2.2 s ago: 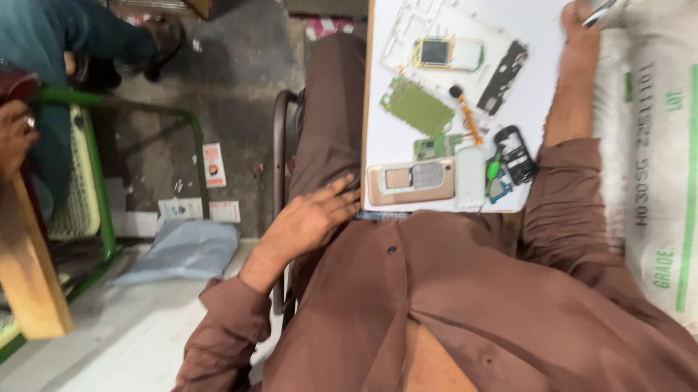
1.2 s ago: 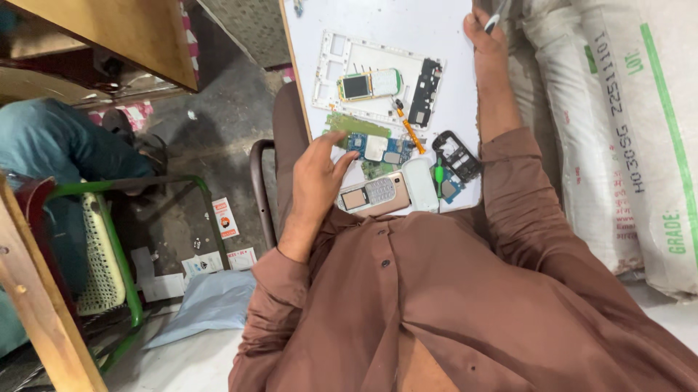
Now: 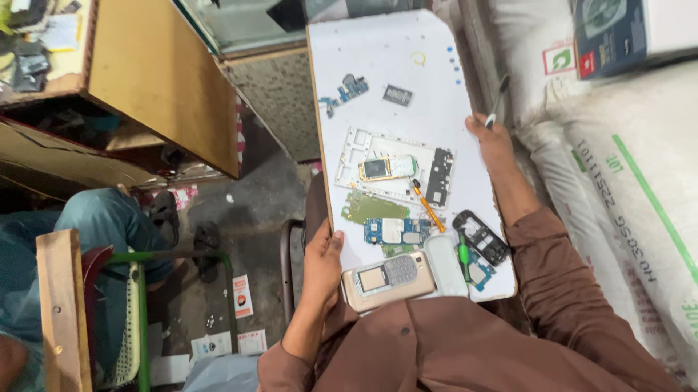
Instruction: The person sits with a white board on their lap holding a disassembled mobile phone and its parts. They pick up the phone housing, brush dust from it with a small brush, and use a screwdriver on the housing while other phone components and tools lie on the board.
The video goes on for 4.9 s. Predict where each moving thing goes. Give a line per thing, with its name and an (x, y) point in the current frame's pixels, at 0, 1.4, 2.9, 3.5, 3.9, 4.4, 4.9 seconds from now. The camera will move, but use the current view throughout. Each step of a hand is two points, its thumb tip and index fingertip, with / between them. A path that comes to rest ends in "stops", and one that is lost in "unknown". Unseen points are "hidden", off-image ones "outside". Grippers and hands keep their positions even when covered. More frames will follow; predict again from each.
white board: (401, 152) (391, 164) (397, 153) stops
black and white toothbrush: (495, 109) (474, 126) (443, 252) (430, 231) (432, 222) (462, 223) (495, 222)
black phone housing: (481, 237) (481, 237) (446, 216) (440, 196) (445, 187) stops
long blue circuit board: (397, 231) (397, 231) (387, 223) (387, 210) (389, 202) stops
silver keypad phone faceplate: (386, 274) (386, 274) (386, 253) (387, 238) (386, 225) (379, 222) (379, 222)
white phone back cover: (445, 266) (445, 266) (421, 253) (414, 230) (413, 222) (423, 238) (423, 238)
green-handled screwdriver: (464, 256) (464, 256) (430, 234) (425, 215) (427, 207) stops
left hand: (342, 231)/(348, 213) (333, 243)/(331, 227) (390, 278)/(348, 216) (391, 265)/(348, 203) (387, 253)/(352, 189) (383, 288)/(350, 227) (383, 283)/(352, 230)
right hand: (467, 116)/(461, 110) (456, 129)/(443, 134) (429, 261)/(438, 223) (420, 241)/(432, 203) (423, 234)/(434, 193) (445, 225)/(465, 191) (482, 213)/(480, 200)

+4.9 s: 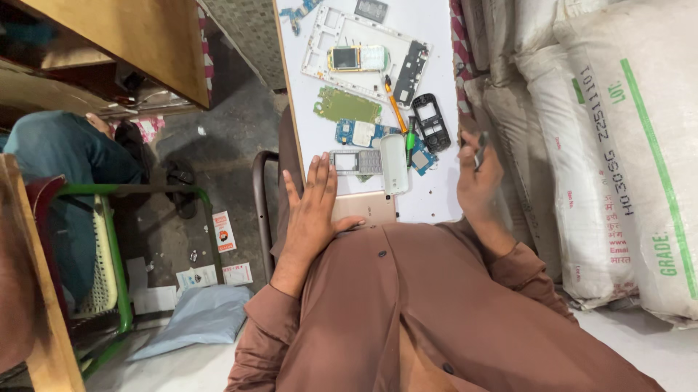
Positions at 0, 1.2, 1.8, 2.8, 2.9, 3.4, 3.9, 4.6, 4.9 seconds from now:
black and white toothbrush: (479, 158) (495, 141) hidden (430, 168) (442, 152) (417, 156) (449, 122) (413, 157) (417, 156)
black phone housing: (431, 122) (431, 122) (436, 119) (393, 161) (382, 147) (396, 132) (393, 136) (397, 138) (399, 136)
gold smartphone: (360, 210) (369, 198) stops
left hand: (361, 219)/(330, 164) (311, 179)/(297, 160) (301, 171)/(297, 159) (365, 151)/(381, 139) (362, 146)/(375, 129) (373, 142)/(389, 115) (372, 146)/(383, 117) (374, 151)/(387, 123) (377, 152)/(389, 121)
right hand: (466, 148)/(465, 135) (481, 149)/(485, 132) (432, 147)/(454, 121) (416, 176)/(422, 139) (429, 162)/(446, 119) (442, 163)/(428, 152) (444, 151)/(442, 147) (440, 167)/(424, 146) (436, 165)/(425, 150)

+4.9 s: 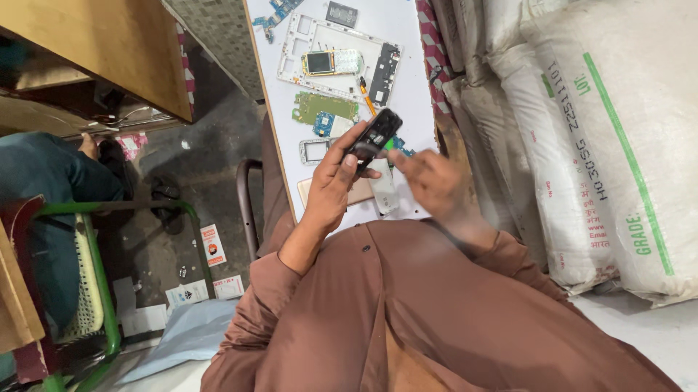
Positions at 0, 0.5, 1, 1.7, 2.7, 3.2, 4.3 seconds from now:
black and white toothbrush: (390, 156) (381, 167) (396, 180) (392, 161) (393, 169) hidden (401, 154)
black phone housing: (373, 137) (372, 141) (370, 143) (376, 152) (380, 145) (379, 151) (378, 168)
left hand: (351, 154)/(362, 124) (357, 167)/(345, 117) (348, 172)/(344, 117) (365, 169)/(373, 136) (370, 177)/(363, 125) (371, 179)/(359, 125) (361, 159)/(369, 141)
right hand: (409, 163)/(398, 149) (403, 174)/(392, 162) (403, 181)/(394, 165) (408, 178)/(400, 161) (395, 177)/(388, 154) (408, 167)/(403, 147) (396, 168)/(398, 147)

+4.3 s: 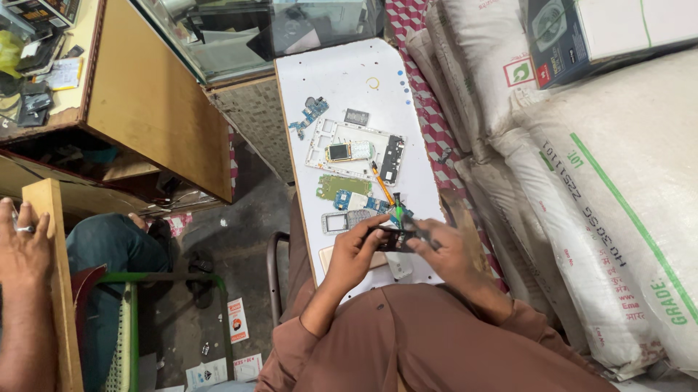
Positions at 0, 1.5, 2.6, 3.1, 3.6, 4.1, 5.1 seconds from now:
black and white toothbrush: (414, 226) (407, 229) (392, 246) (427, 220) (412, 237) (419, 217) (421, 221)
black phone housing: (395, 240) (377, 236) (368, 232) (379, 240) (385, 242) (381, 239) (379, 240)
left hand: (379, 232)/(386, 216) (353, 231)/(379, 201) (349, 225)/(368, 195) (358, 228)/(383, 208) (367, 230)/(393, 219) stops
right hand: (411, 239)/(411, 221) (420, 239)/(398, 224) (398, 249)/(395, 235) (418, 226)/(419, 218) (414, 239)/(417, 228) (410, 229)/(414, 221) (415, 230)/(413, 218)

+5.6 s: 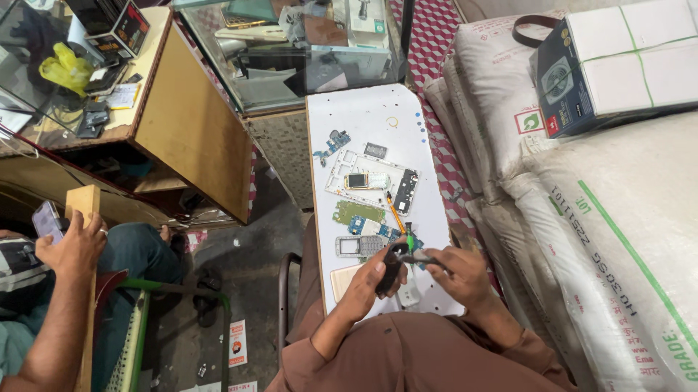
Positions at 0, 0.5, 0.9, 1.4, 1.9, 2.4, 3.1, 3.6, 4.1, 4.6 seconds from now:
black and white toothbrush: (430, 260) (425, 267) (432, 255) (426, 269) (434, 255) (431, 249) (413, 268) (423, 264) (414, 266) (412, 267)
black phone housing: (392, 268) (397, 266) (398, 259) (400, 260) (388, 254) (382, 249) (379, 251) (385, 253) stops
left hand: (379, 262)/(403, 239) (388, 265)/(407, 240) (397, 271)/(406, 241) (401, 274)/(405, 243) (400, 270)/(388, 235) (395, 265)/(376, 230) (391, 267)/(374, 233) (389, 267)/(383, 235) (390, 271)/(397, 251) (369, 261)/(395, 247)
right hand: (424, 267)/(425, 251) (422, 269)/(422, 254) (430, 262)/(430, 247) (428, 269)/(429, 254) (423, 263)/(426, 252) (420, 258)/(424, 251) (410, 273)/(415, 260) (412, 267)/(417, 254) (409, 274)/(409, 260) (406, 274)/(409, 262)

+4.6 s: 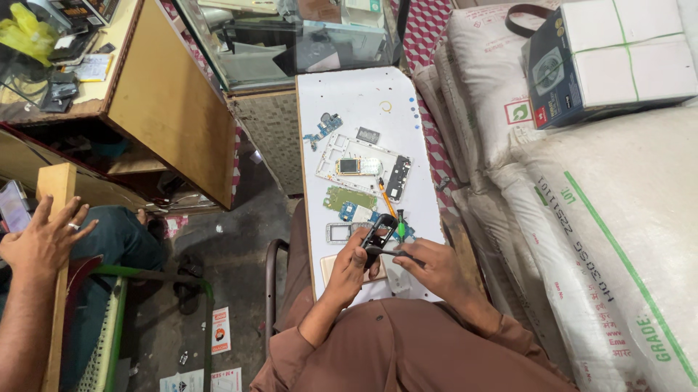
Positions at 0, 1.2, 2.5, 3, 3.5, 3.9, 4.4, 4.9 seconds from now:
black and white toothbrush: (401, 255) (419, 244) (416, 237) (418, 242) (511, 221) (494, 221) (479, 218) (476, 216)
black phone housing: (376, 240) (382, 243) (375, 240) (392, 258) (490, 204) (476, 205) (450, 210) (446, 212)
left hand: (359, 248)/(385, 234) (367, 245)/(382, 223) (376, 249)/(380, 223) (390, 263)/(390, 256) (305, 267)/(304, 251) (316, 279)/(313, 254) (313, 265)/(302, 244) (309, 261)/(299, 246)
right hand: (395, 262)/(398, 249) (408, 245)/(413, 238) (405, 243)/(407, 235) (405, 255)/(405, 249) (512, 207)/(494, 213) (495, 207)/(481, 213) (472, 210)/(461, 216) (468, 211)/(456, 217)

